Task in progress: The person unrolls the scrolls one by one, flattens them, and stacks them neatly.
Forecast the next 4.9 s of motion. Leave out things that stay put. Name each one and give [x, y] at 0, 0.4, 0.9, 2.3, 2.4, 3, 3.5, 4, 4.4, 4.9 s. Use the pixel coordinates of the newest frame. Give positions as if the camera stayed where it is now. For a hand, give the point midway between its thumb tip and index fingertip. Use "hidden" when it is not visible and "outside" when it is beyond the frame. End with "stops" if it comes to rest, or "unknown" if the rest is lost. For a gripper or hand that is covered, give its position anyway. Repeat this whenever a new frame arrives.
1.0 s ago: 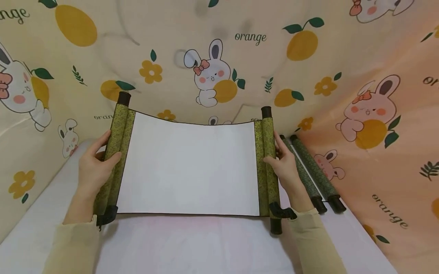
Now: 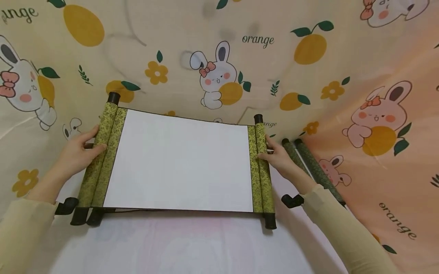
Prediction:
yellow-green patterned scroll: [181, 164] [178, 164] [175, 167] [173, 174] stops
left hand: [107, 134] [110, 138] [112, 144] [114, 160] [114, 161] [136, 153] [190, 143] [252, 153] [289, 166] [312, 174]
right hand: [266, 143] [256, 143] [249, 146] [244, 156] [244, 156] [252, 158] [284, 163] [318, 169] [329, 175] [330, 179]

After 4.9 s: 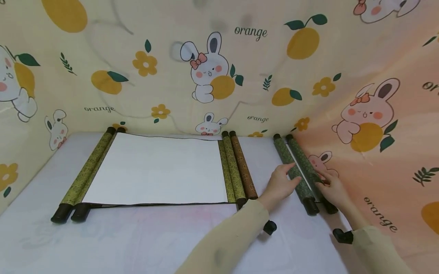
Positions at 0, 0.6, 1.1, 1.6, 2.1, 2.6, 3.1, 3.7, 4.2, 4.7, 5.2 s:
dark green patterned scroll: [302, 170] [302, 169] [300, 170] [298, 170] [298, 165] [294, 148] [272, 129] [217, 138] [203, 152] stops
left hand: [302, 170] [304, 179] [306, 182] [305, 180] [302, 177] [288, 169] [259, 158] [210, 152] [200, 156] [197, 156] [197, 161]
right hand: [319, 175] [319, 176] [315, 175] [313, 176] [310, 173] [301, 164] [276, 153] [229, 162] [215, 169] stops

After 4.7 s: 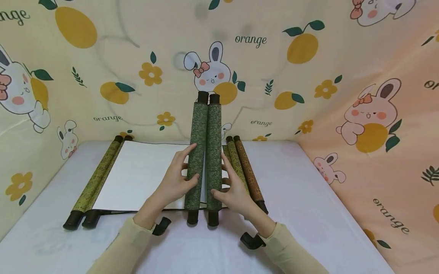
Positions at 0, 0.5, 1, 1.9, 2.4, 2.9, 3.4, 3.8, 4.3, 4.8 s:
left hand: [201, 160] [202, 165] [205, 165] [191, 157] [192, 155] [189, 153] [182, 151] [177, 150] [183, 150] [175, 146]
right hand: [221, 171] [221, 173] [221, 170] [234, 165] [229, 165] [236, 160] [239, 159] [243, 158] [239, 158] [245, 155]

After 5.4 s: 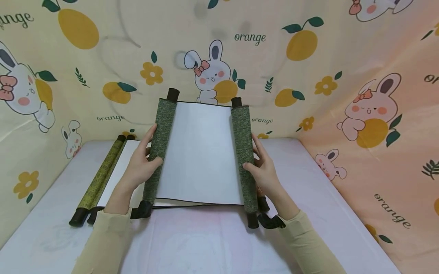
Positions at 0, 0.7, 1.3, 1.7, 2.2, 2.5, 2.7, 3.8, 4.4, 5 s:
left hand: [163, 141] [173, 143] [158, 137] [149, 136] [149, 137] [154, 137] [150, 135] [130, 133] [129, 132] [121, 132]
right hand: [252, 149] [243, 153] [255, 146] [260, 145] [258, 145] [253, 147] [256, 146] [268, 143] [269, 140] [276, 139]

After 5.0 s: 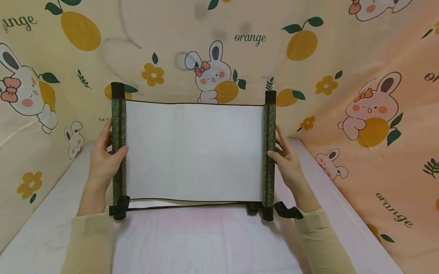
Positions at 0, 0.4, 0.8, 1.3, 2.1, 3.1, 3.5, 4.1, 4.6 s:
dark green patterned scroll: [194, 153] [198, 154] [197, 156] [195, 154] [196, 158] [174, 164] [168, 165] [164, 170] [164, 173]
left hand: [123, 133] [124, 134] [124, 133] [120, 134] [113, 134] [101, 134] [101, 138] [104, 144] [105, 153]

